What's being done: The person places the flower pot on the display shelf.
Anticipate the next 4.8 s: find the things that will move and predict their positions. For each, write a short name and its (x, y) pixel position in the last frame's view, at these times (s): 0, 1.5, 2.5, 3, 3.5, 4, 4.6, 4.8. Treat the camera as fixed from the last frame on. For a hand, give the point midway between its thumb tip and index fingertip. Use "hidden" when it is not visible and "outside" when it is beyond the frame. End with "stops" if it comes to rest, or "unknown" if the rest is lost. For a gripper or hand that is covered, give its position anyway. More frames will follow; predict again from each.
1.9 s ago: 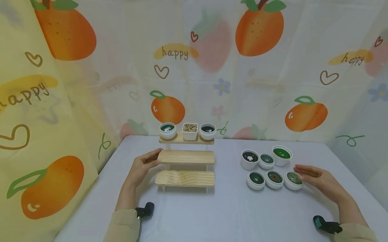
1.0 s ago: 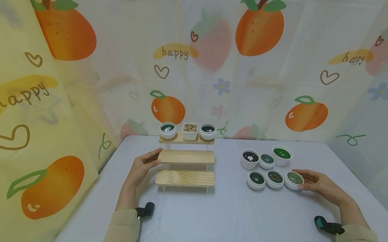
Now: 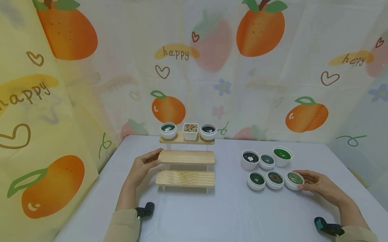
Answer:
white round pot with light green top: (295, 180) (298, 174) (291, 166) (280, 165) (269, 162) (256, 161) (241, 159) (236, 158)
right hand: (290, 178) (294, 172) (287, 164) (278, 162) (265, 160) (252, 160) (237, 158) (233, 157)

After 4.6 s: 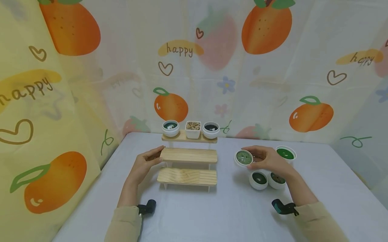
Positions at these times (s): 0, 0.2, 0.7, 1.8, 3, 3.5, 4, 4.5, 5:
white round pot with light green top: (244, 159) (239, 157) (229, 157) (200, 156) (173, 149) (172, 149) stops
right hand: (240, 158) (236, 156) (226, 155) (198, 155) (171, 148) (169, 148) (167, 148) (168, 148) (171, 149)

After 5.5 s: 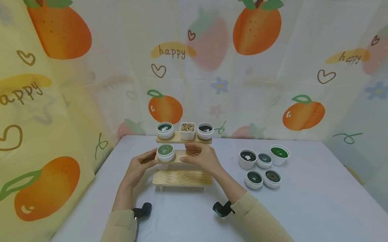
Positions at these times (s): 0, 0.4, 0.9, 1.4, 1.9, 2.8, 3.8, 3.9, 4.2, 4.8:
right hand: (179, 151) (188, 153) (197, 153) (214, 152) (233, 151) (262, 156) (270, 166) (270, 168) (269, 171) (268, 175)

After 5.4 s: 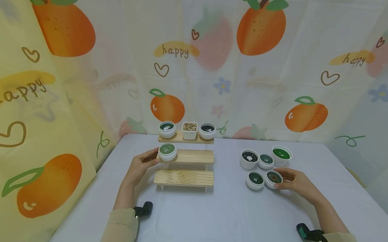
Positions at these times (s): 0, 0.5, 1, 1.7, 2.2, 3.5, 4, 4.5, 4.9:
white round pot with dark top and red spot: (273, 179) (274, 178) (275, 174) (272, 167) (260, 161) (220, 154) (209, 154) (200, 153) (194, 152)
right hand: (269, 177) (269, 176) (270, 172) (267, 164) (257, 159) (217, 153) (206, 152) (195, 152) (191, 150)

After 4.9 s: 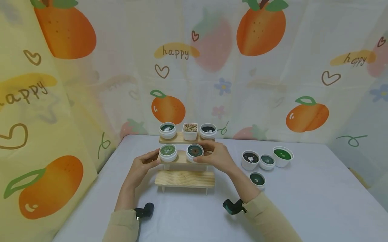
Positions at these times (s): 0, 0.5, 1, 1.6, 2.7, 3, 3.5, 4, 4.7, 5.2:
right hand: (191, 151) (188, 151) (186, 151) (186, 151) (201, 153) (209, 153) (220, 155) (235, 157) (250, 165) (254, 169)

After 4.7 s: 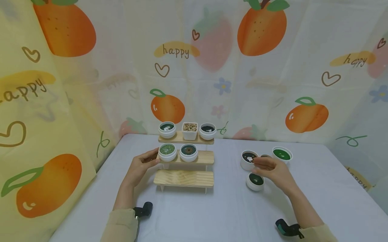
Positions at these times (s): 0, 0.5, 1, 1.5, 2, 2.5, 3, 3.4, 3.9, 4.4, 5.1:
white round pot with dark green top: (255, 182) (255, 182) (255, 182) (255, 180) (255, 180) (253, 179) (248, 174) (242, 166) (230, 157) (218, 152) (209, 151)
right hand: (249, 165) (253, 169) (253, 175) (252, 178) (252, 179) (250, 177) (245, 172) (239, 165) (228, 157) (216, 151) (207, 150)

